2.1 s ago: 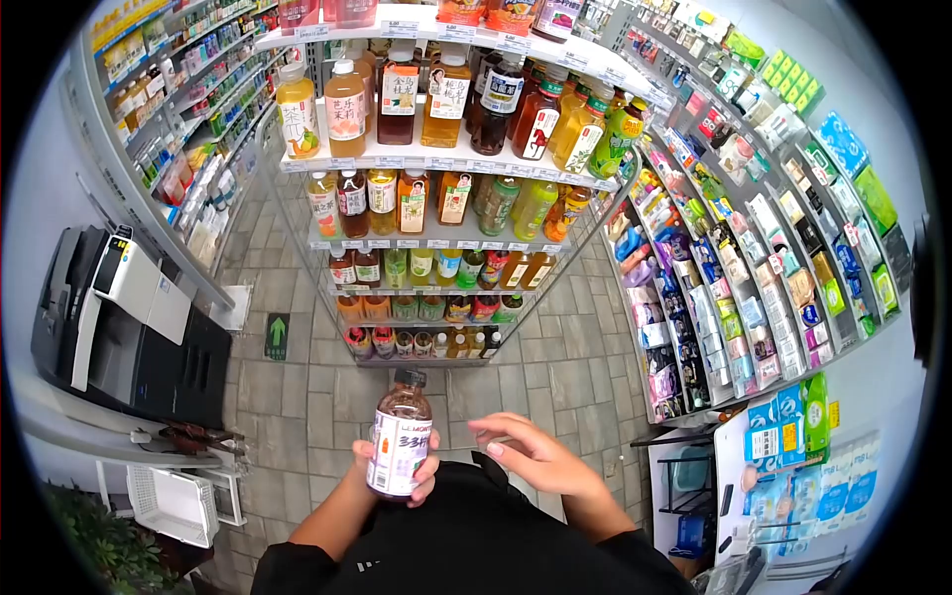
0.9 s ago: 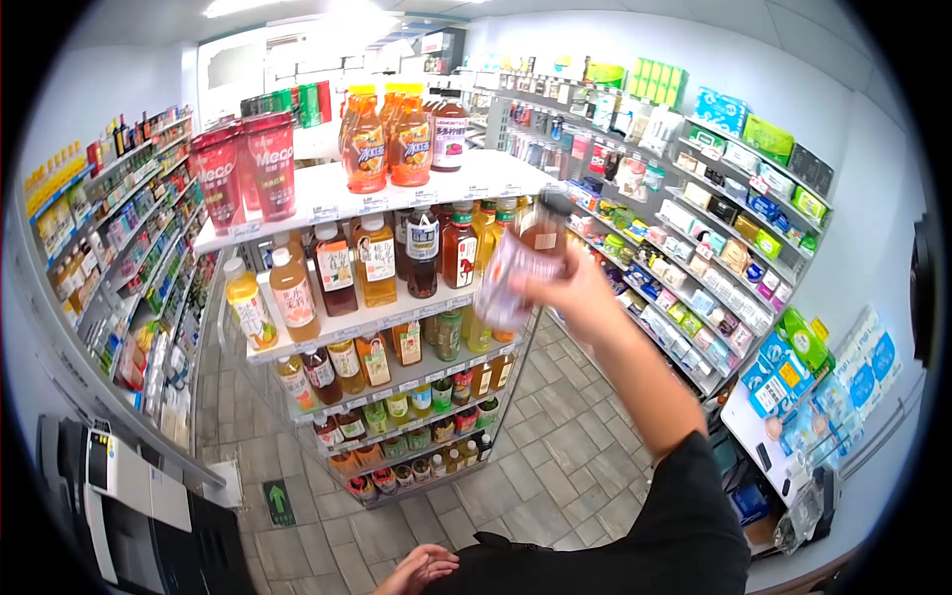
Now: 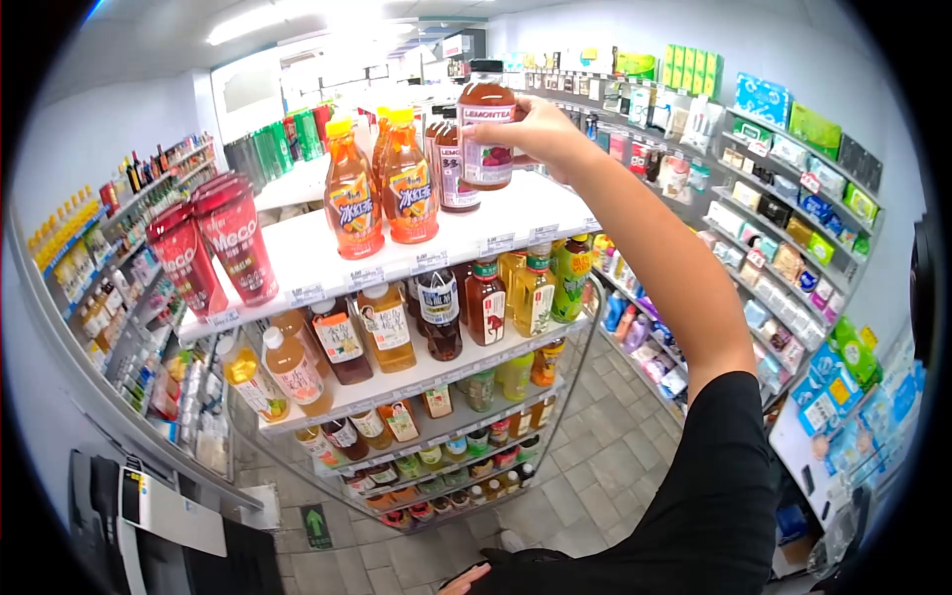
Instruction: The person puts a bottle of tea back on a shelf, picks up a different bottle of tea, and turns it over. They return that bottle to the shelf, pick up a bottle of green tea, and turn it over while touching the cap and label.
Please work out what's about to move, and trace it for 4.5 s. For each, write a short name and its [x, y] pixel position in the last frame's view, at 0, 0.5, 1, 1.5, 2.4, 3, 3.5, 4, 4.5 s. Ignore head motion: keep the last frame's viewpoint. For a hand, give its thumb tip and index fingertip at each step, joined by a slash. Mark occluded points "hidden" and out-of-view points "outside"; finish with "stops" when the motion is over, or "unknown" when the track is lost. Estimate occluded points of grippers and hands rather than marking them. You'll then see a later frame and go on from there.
lemon tea bottle with purple label and black cap: [486, 128] [473, 161] [472, 170] [475, 172] [476, 180] stops
left hand: [476, 577]/[495, 562] [469, 551]/[483, 535] [455, 531]/[474, 517] [450, 524]/[468, 509] [453, 528]/[459, 524] outside [415, 580]/[409, 576] [423, 550]/[413, 548] [427, 528]/[417, 528]
right hand: [469, 137]/[485, 118] [463, 171]/[474, 150] [460, 181]/[474, 161] [463, 183]/[478, 159] [412, 394]/[407, 343] [426, 567]/[438, 548] [424, 563]/[441, 548] [461, 487]/[474, 476] [476, 359]/[477, 303]

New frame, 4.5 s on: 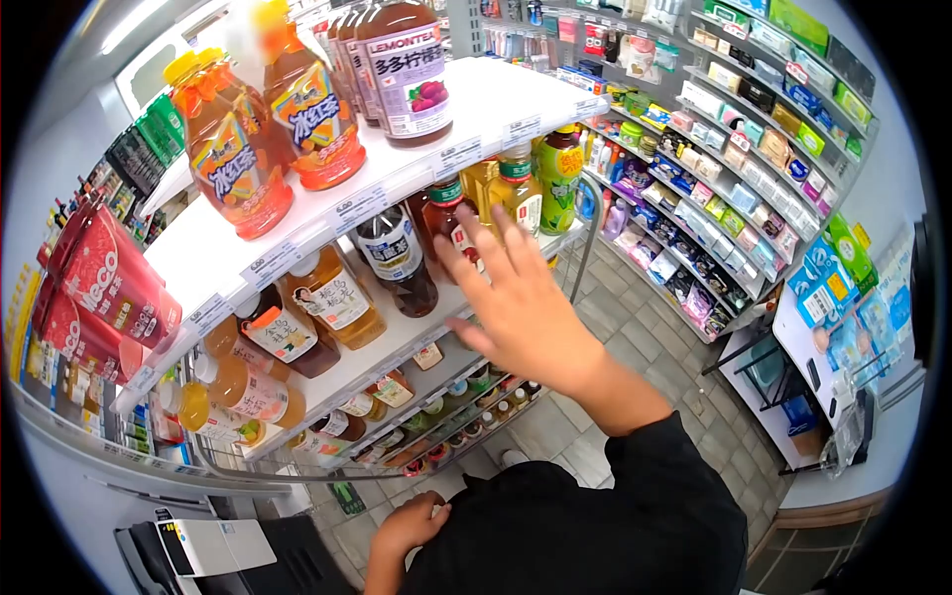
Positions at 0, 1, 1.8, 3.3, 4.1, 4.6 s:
amber tea bottle with red horse label and white cap: [451, 228] [444, 222] [520, 239] [449, 574] [413, 579] [418, 581]
left hand: [450, 509]/[439, 507] [446, 516]/[442, 515] [463, 538]/[457, 535] outside/[455, 593] outside/[412, 591] outside
right hand: [459, 325]/[445, 248] [433, 232]/[420, 176] [490, 262]/[497, 272] [403, 571]/[370, 559] [388, 571]/[395, 563] [380, 563]/[380, 582]

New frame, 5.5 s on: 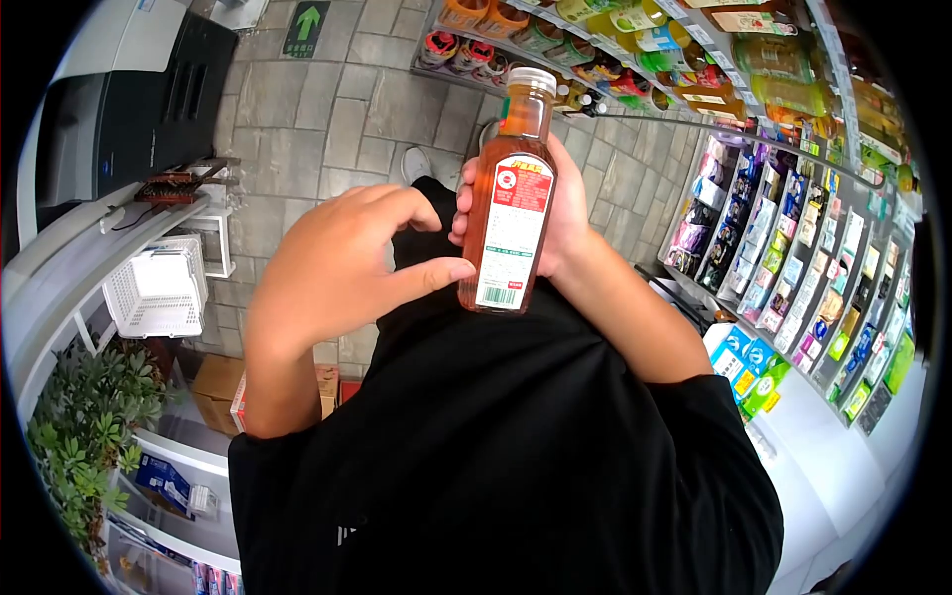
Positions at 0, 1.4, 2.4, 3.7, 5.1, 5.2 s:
amber tea bottle with red horse label and white cap: [509, 199] [518, 209] [615, 196] [499, 186] [580, 216] [579, 222]
left hand: [448, 275]/[425, 225] [371, 222]/[366, 212] [386, 219]/[385, 211] [463, 312]/[487, 220] [547, 296]/[585, 250] [547, 304]/[586, 256]
right hand: [539, 124]/[471, 170] [556, 117]/[482, 190] [630, 149]/[615, 166] [520, 112]/[465, 149] [594, 176]/[561, 175] [592, 177]/[559, 181]

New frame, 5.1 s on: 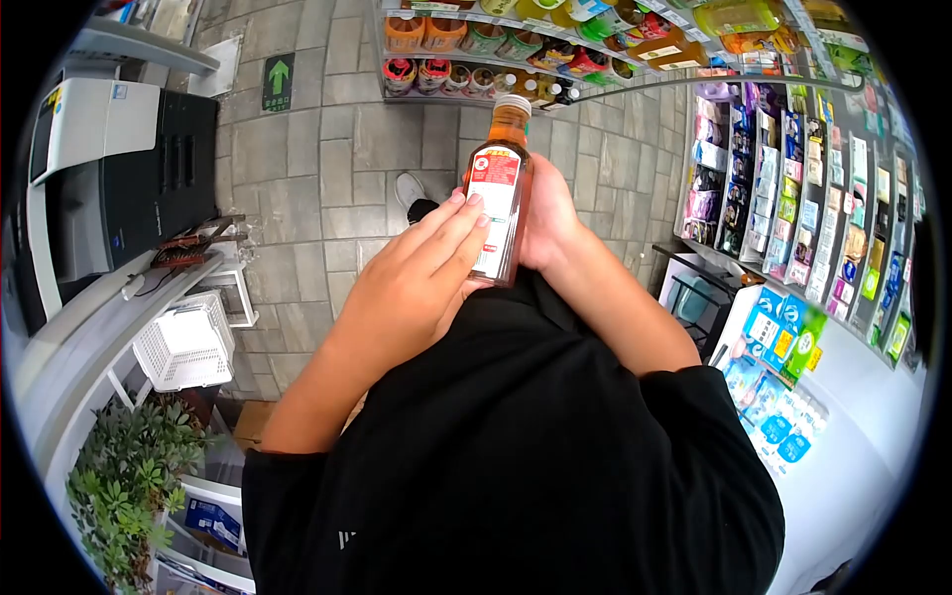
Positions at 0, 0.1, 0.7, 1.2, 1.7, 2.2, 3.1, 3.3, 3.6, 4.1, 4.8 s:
amber tea bottle with red horse label and white cap: [495, 196] [497, 203] [683, 282] [725, 327] [748, 325] [730, 338] [683, 395] [675, 403] [662, 415] [664, 418] [673, 412]
left hand: [470, 283]/[489, 227] [472, 292]/[492, 233] [666, 329]/[661, 273] [678, 344]/[681, 308] [733, 330]/[724, 299] [722, 349]/[710, 331] [654, 417]/[704, 383] [643, 424]/[685, 392] [624, 434]/[663, 409] [624, 435]/[659, 413] [645, 440]/[643, 405]
right hand: [517, 154]/[476, 161] [516, 156]/[475, 168] [717, 233]/[678, 235] [769, 311]/[767, 274] [769, 315]/[774, 317] [744, 321]/[749, 323] [704, 364]/[704, 369] [700, 376]/[698, 381] [691, 390]/[687, 394] [695, 398]/[689, 401] [701, 400]/[696, 401]

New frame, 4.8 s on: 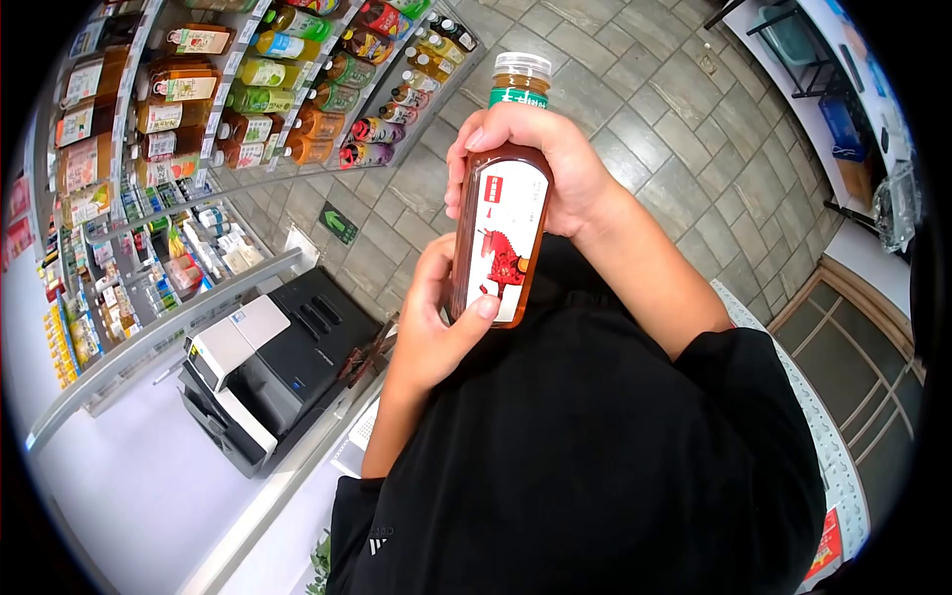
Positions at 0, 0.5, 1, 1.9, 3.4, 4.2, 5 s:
amber tea bottle with red horse label and white cap: [503, 202] [521, 190] [528, 189] [515, 193] [552, 210] [554, 201] [560, 203]
left hand: [495, 296]/[476, 238] [516, 285]/[503, 236] [512, 291]/[495, 225] [510, 305]/[521, 244] [528, 343]/[545, 255] [464, 266]/[555, 260] [474, 250]/[552, 255]
right hand: [481, 131]/[469, 148] [499, 126]/[476, 141] [515, 122]/[491, 135] [506, 112]/[481, 140] [547, 132]/[516, 161] [549, 118]/[519, 141] [563, 132]/[534, 149]

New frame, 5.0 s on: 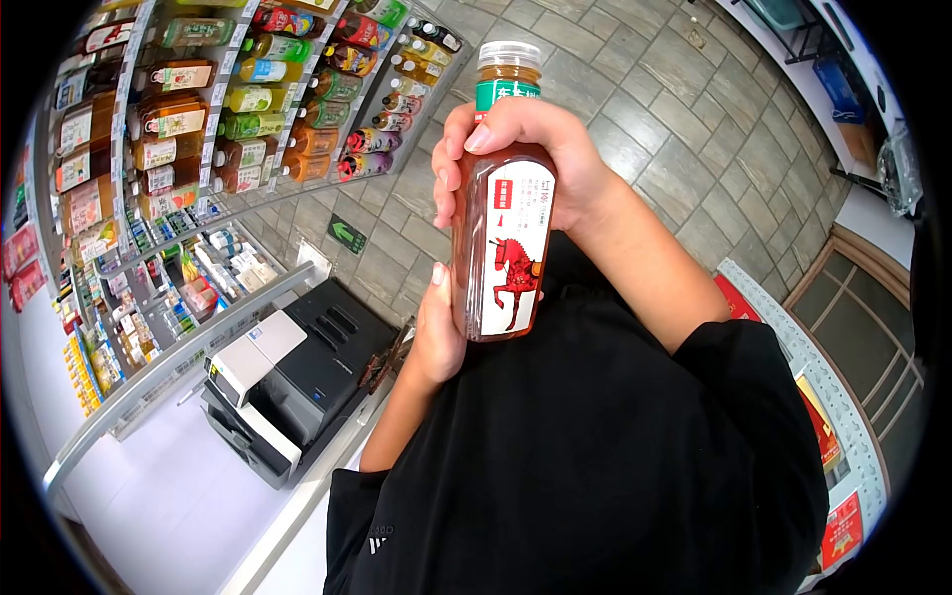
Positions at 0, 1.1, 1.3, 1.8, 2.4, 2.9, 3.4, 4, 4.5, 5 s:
amber tea bottle with red horse label and white cap: [504, 202] [478, 195] [458, 188] [401, 169] [242, 167] [254, 194] [251, 190] [194, 185] [209, 209] [220, 211]
left hand: [431, 258]/[516, 254] [430, 288]/[485, 264] [414, 278]/[469, 262] [367, 253]/[417, 235] [243, 210]/[291, 148] [252, 265]/[323, 157] [234, 248]/[257, 177] [194, 213]/[195, 191] [194, 247]/[197, 234] [209, 231]/[206, 224]
right hand: [484, 132]/[455, 155] [464, 125]/[431, 148] [440, 121]/[407, 145] [374, 107]/[341, 128] [203, 107]/[196, 143] [173, 139]/[201, 144] [222, 132]/[248, 129] [178, 149]/[204, 170] [202, 176]/[204, 214] [221, 180]/[217, 239]

